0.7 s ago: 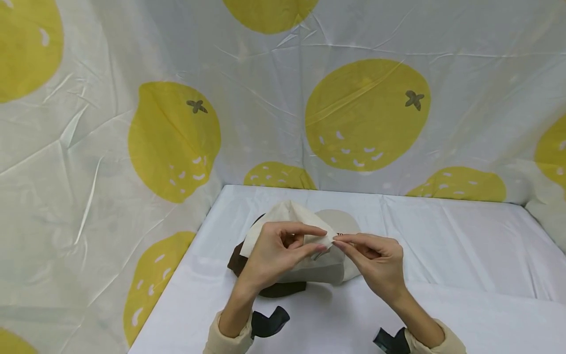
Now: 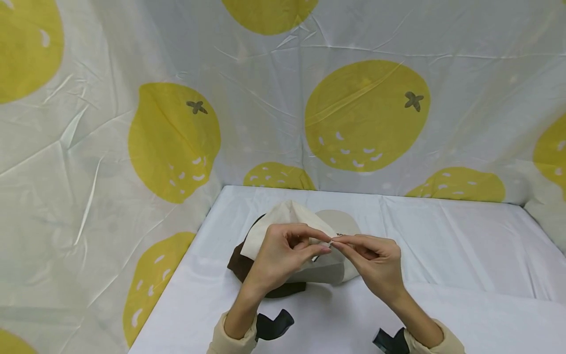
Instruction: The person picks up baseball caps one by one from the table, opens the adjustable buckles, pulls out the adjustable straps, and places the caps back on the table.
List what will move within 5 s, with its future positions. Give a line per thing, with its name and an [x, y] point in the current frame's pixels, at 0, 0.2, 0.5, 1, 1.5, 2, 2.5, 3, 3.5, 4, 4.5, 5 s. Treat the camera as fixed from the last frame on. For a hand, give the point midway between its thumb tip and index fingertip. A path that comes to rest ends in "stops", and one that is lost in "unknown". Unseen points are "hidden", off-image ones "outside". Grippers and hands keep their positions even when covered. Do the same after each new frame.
left hand: [325, 248] [323, 248] [323, 250] [324, 256] [326, 252] [322, 251] [316, 249] [315, 246] [313, 241] stops

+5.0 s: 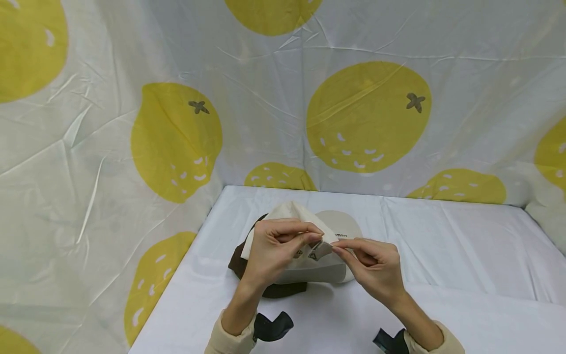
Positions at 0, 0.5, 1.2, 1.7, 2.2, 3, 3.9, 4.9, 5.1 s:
left hand: [314, 238] [314, 237] [314, 235] [264, 213] [266, 217] [273, 223] [275, 225] [275, 216] [278, 216]
right hand: [331, 250] [331, 251] [331, 252] [327, 251] [325, 252] [324, 252] [314, 254] [322, 247] [327, 243]

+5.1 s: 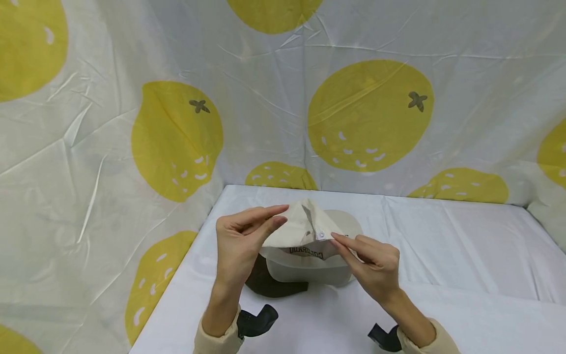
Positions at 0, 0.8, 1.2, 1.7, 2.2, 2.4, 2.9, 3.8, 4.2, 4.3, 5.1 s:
cream baseball cap: [307, 239] [311, 240] [316, 241] [318, 242] [318, 242] [318, 241] [318, 241] [319, 242] stops
left hand: [280, 216] [307, 225] [318, 228] [324, 228] stops
right hand: [329, 243] [340, 232] [343, 232] [345, 232] [344, 232] [344, 232] [344, 233] [339, 232] [342, 232] [343, 232] [351, 228]

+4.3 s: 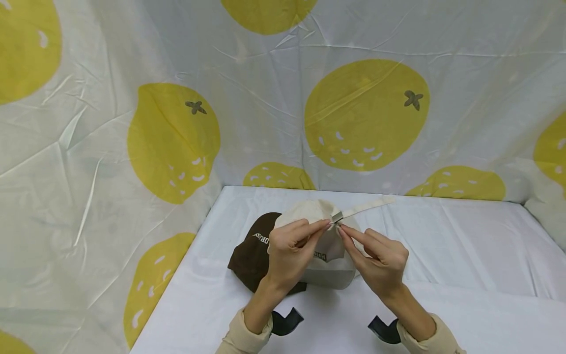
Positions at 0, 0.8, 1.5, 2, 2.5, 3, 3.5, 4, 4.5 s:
cream baseball cap: [318, 242] [320, 242] [315, 242] [315, 241] [312, 241] [312, 242] [310, 242] [306, 244] [304, 247]
left hand: [322, 228] [319, 227] [295, 219] [285, 216] [280, 218] [278, 225] [279, 230] [276, 217] [275, 214]
right hand: [339, 232] [348, 227] [350, 226] [354, 223] [354, 223] [350, 227] [348, 229] [341, 240] [339, 256]

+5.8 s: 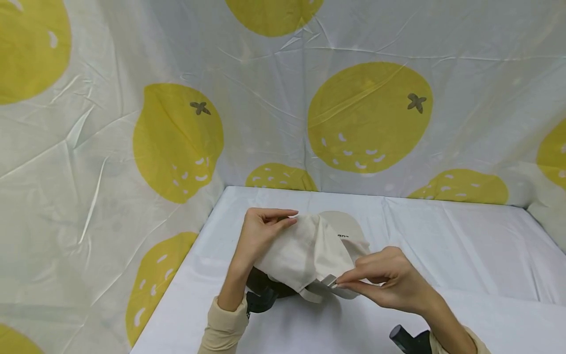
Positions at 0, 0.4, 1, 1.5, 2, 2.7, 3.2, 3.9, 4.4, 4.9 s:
cream baseball cap: [310, 254] [310, 256] [311, 257] [311, 259] [313, 262] [316, 273] [316, 273] [319, 273] [321, 273] [328, 271]
left hand: [291, 218] [296, 220] [298, 222] [298, 223] [299, 223] [306, 229] [306, 230] [307, 231] stops
right hand: [337, 289] [336, 294] [332, 303] [331, 306] [333, 299] [330, 240] [329, 239] [330, 239] [332, 241] [337, 240]

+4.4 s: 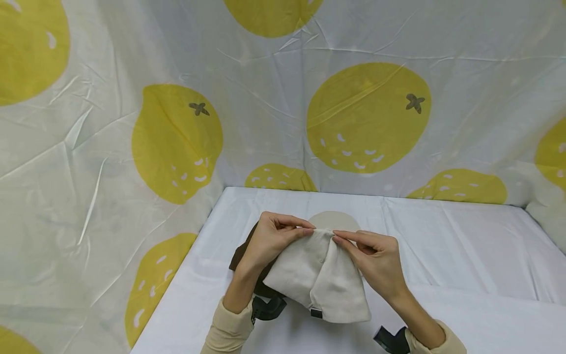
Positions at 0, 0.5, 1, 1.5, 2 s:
cream baseball cap: [320, 273] [327, 271] [335, 273] [362, 258] [401, 238]
left hand: [307, 231] [310, 233] [320, 233] [350, 217] [387, 197]
right hand: [331, 241] [336, 240] [350, 241] [380, 224] [420, 202]

